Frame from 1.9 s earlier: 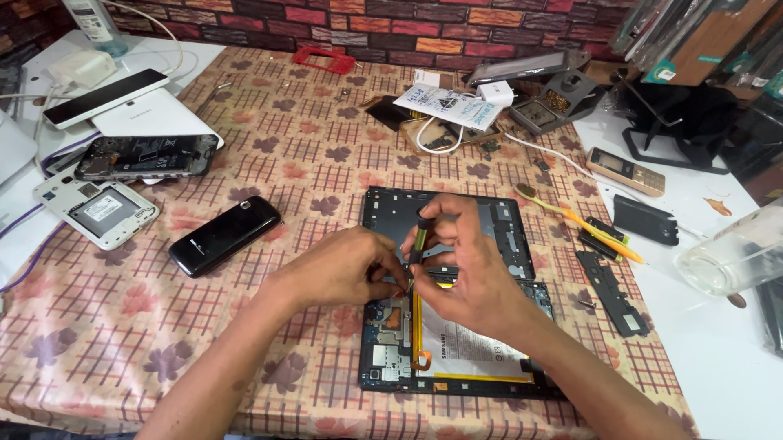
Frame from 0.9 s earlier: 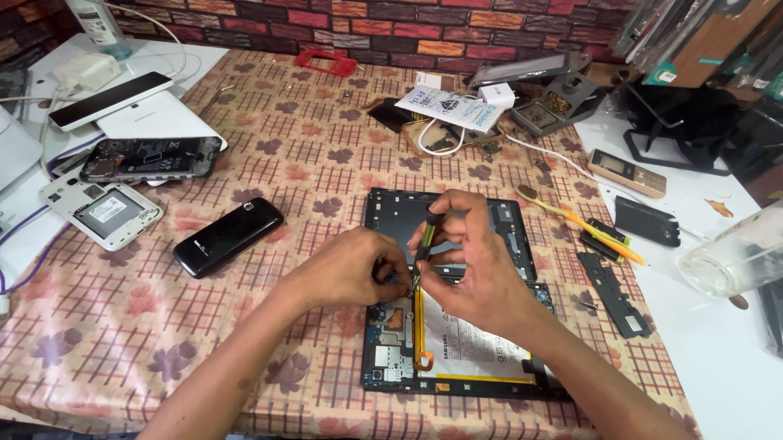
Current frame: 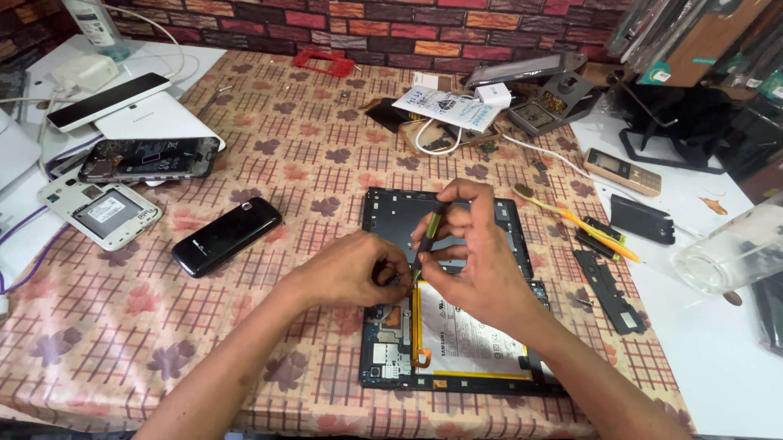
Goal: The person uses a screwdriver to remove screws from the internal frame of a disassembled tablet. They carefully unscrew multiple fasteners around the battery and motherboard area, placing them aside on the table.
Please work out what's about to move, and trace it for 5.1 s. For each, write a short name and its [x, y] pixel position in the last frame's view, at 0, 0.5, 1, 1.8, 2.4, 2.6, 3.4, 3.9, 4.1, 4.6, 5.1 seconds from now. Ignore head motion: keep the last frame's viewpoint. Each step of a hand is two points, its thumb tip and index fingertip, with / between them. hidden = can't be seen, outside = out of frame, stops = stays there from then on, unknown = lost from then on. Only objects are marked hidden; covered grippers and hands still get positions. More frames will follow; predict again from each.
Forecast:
small black and green screwdriver: [428, 236] [425, 239] [428, 236] [422, 243] [421, 242] [420, 244] [422, 245] [421, 246] [422, 246] [414, 252] [421, 246]
right hand: [423, 260]/[445, 198] [420, 264]/[439, 202] [423, 260]/[445, 201] [419, 265]/[438, 207] [418, 266]/[436, 207] [416, 267]/[436, 208] [418, 269]/[435, 208] [417, 270]/[433, 210] [418, 271]/[433, 211] [410, 276]/[425, 220] [414, 262]/[432, 217]

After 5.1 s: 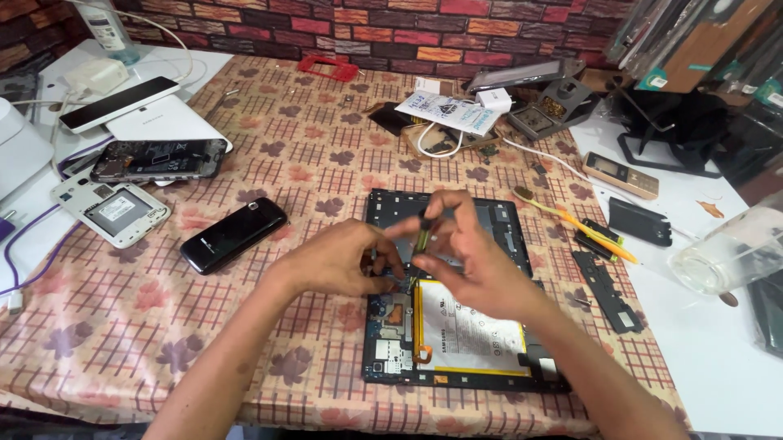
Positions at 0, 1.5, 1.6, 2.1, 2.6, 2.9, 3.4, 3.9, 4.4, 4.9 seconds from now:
small black and green screwdriver: [421, 242] [413, 246] [423, 238] [443, 211] [433, 215] [433, 214] [422, 220] [445, 206] stops
left hand: [383, 293]/[393, 279] [383, 289]/[390, 275] [383, 285]/[381, 268] [381, 249]/[392, 234] [391, 265]/[401, 250] [389, 258]/[395, 252] [387, 256]/[391, 249] [391, 265]/[400, 251] [395, 260]/[395, 250] [395, 259]/[397, 246]
right hand: [415, 258]/[431, 215] [407, 272]/[422, 219] [407, 263]/[439, 208] [435, 220]/[465, 180] [426, 220]/[461, 183] [426, 220]/[461, 182] [417, 230]/[446, 190] [434, 213]/[475, 173] stops

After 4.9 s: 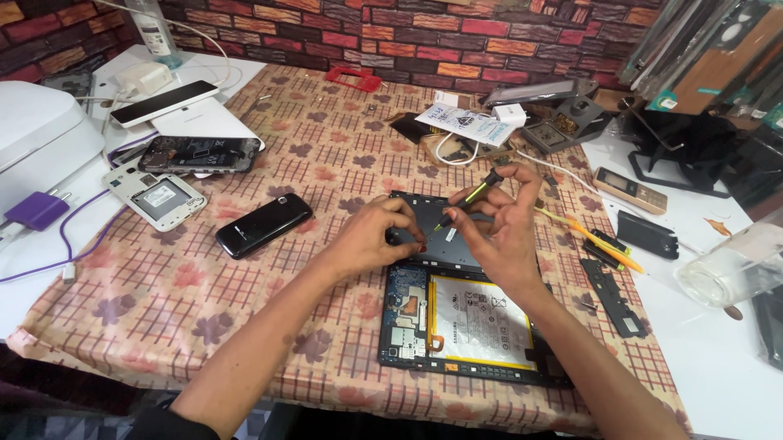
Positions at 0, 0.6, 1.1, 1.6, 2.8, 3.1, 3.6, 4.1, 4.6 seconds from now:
small black and green screwdriver: [466, 203] [463, 203] [430, 277] [422, 292] [411, 264] [408, 268] [408, 276] [403, 276] [403, 273]
left hand: [416, 253]/[419, 241] [414, 253]/[418, 241] [402, 323]/[442, 219] [399, 344]/[437, 231] [390, 222]/[394, 211] [393, 225]/[398, 216] [405, 268]/[414, 249] [391, 280]/[398, 265] [391, 278]/[398, 264]
right hand: [455, 211]/[495, 174] [453, 213]/[493, 174] [427, 299]/[444, 243] [425, 314]/[432, 253] [406, 284]/[426, 232] [406, 290]/[418, 240] [403, 295]/[420, 250] [382, 291]/[412, 242] [402, 290]/[417, 247]

